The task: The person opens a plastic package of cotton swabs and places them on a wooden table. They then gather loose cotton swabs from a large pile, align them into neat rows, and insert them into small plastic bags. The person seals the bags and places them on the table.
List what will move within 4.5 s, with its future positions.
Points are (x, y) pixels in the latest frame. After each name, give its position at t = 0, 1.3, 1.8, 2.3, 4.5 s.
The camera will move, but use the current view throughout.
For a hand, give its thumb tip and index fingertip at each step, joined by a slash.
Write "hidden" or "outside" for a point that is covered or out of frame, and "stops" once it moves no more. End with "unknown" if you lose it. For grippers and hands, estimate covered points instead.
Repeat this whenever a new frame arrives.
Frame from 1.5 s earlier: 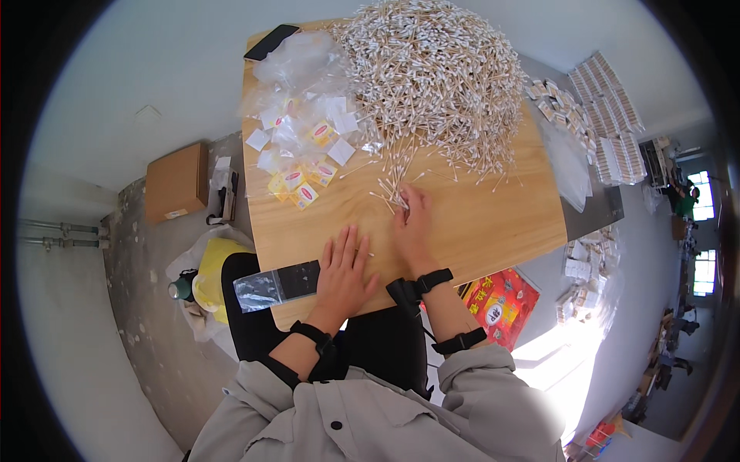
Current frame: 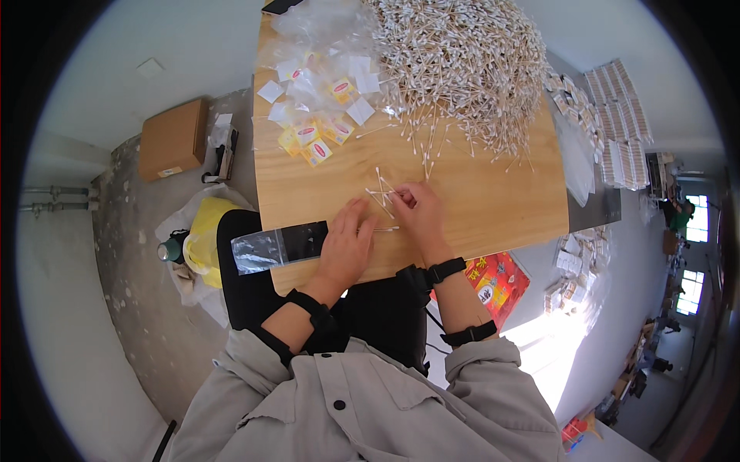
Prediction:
bunch of cotton swabs: (383, 199) (386, 205) (380, 210) stops
left hand: (368, 236)/(374, 216) (390, 237)/(381, 185) (388, 250)/(374, 199) (385, 241)/(368, 185) (354, 233)/(348, 206)
right hand: (392, 198)/(397, 191) (416, 215)/(420, 204) (390, 190)/(389, 184) (385, 230)/(389, 223) (400, 202)/(404, 194)

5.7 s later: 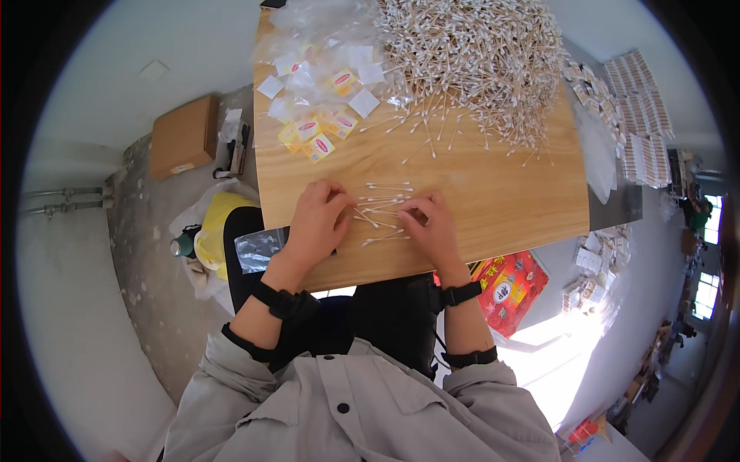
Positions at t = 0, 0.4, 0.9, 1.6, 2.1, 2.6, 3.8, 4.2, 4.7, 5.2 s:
bunch of cotton swabs: (380, 209) (381, 208) (383, 203) (389, 207) (383, 209) (383, 209) (373, 208) (366, 214) (352, 229) (352, 229)
left hand: (343, 214)/(351, 201) (346, 209)/(347, 203) (347, 213)/(344, 209) (388, 248)/(384, 188) (363, 246)/(332, 197) (364, 257)/(344, 208) (378, 232)/(348, 179) (380, 247)/(357, 194) (366, 263)/(341, 209) (366, 265)/(340, 211)
right hand: (401, 216)/(403, 209) (401, 217)/(404, 210) (411, 177)/(413, 172) (435, 195)/(426, 183) (404, 221)/(410, 204) (407, 236)/(410, 231) (433, 185)/(417, 167) (407, 195)/(394, 173) (408, 156)/(425, 139) (373, 195)/(374, 189)

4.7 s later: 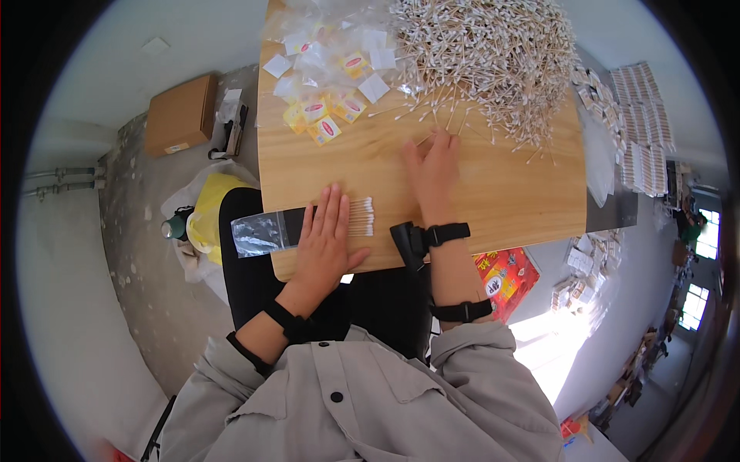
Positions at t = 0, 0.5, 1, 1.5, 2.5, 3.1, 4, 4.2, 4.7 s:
bunch of cotton swabs: (353, 216) (352, 216) (352, 215) (352, 214) (349, 217) (329, 220) stops
right hand: (413, 146)/(431, 130) (376, 183)/(377, 176) (380, 175)/(380, 165) (386, 146)/(386, 142) (378, 194)/(361, 180) (345, 198)/(345, 189) (360, 186)/(366, 164) (361, 194)/(357, 173) (356, 190)/(363, 165)

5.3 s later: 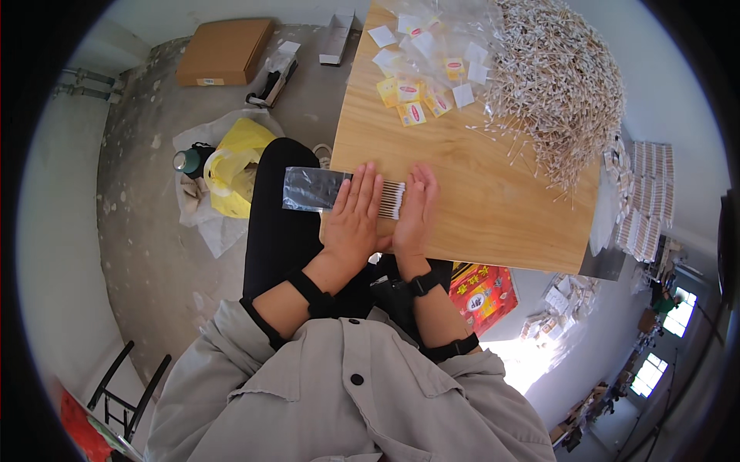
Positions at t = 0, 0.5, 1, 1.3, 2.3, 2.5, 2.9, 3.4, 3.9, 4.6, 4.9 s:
bunch of cotton swabs: (384, 199) (383, 198) (376, 197) (373, 195) (373, 193) (373, 194) (371, 194) (359, 192) (351, 190) stops
left hand: (390, 232)/(376, 174) (391, 231)/(376, 174) (377, 228)/(365, 167) (334, 211)/(326, 195) (339, 189)/(331, 180) (337, 187)/(330, 183) (337, 188)/(330, 190) (340, 188)/(333, 189) (339, 188)/(335, 184) (314, 180)/(288, 153) (347, 222)/(346, 175)
right hand: (420, 181)/(422, 165) (408, 178)/(423, 152) (398, 169)/(409, 149) (400, 167)/(408, 147) (398, 165)/(406, 146) (399, 166)/(406, 146) (397, 166)/(406, 145) (384, 164)/(392, 143) (372, 159)/(379, 139) stops

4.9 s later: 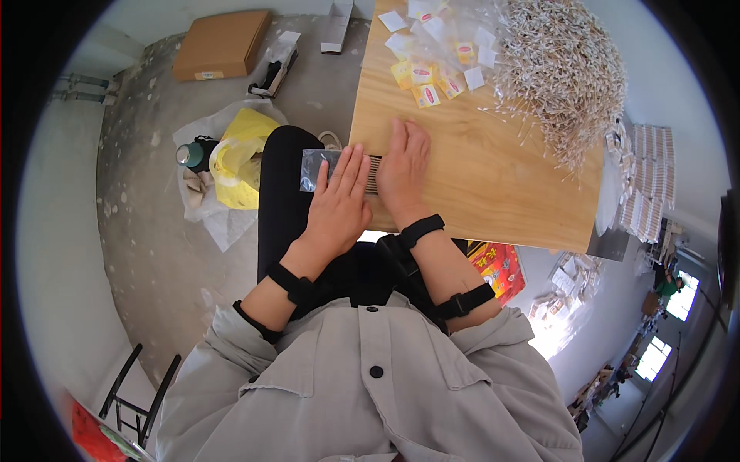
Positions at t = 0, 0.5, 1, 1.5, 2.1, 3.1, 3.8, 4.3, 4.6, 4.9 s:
flat black plate: (351, 171) (353, 172) (353, 172) (353, 172) (353, 172) (355, 171) stops
left hand: (366, 204)/(365, 157) (382, 217)/(368, 156) (378, 215)/(369, 158) (385, 218)/(370, 159) (387, 217)/(371, 158) (334, 153)/(335, 156) stops
right hand: (390, 145)/(397, 118) (400, 165)/(416, 144) (394, 169)/(402, 143) (409, 162)/(414, 145) (406, 157)/(423, 132) (398, 150)/(403, 125) (401, 164)/(412, 148) (390, 160)/(399, 141) (379, 164)/(392, 140) (385, 170)/(405, 145)

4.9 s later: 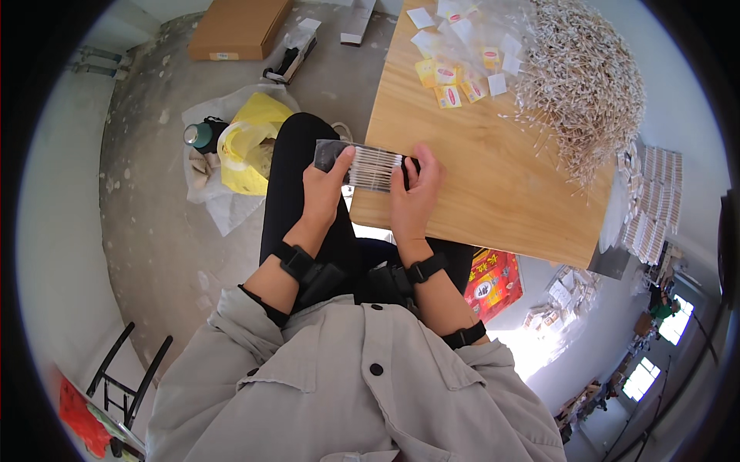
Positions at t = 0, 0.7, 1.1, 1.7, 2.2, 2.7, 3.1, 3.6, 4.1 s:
left hand: (350, 149)/(353, 153) (359, 163)/(358, 159) (359, 164)/(359, 159) (352, 158)/(355, 154) (344, 152)/(349, 152) (347, 149)/(348, 152) (345, 162)/(350, 163) (343, 162)/(349, 164) (326, 155)/(305, 131)
right hand: (398, 167)/(421, 144) (400, 173)/(415, 154) (400, 168)/(412, 152) (403, 163)/(409, 154) (398, 172)/(417, 147) (400, 161)/(411, 141) (410, 162)/(416, 141) (403, 161)/(411, 139) (457, 169)/(456, 158)

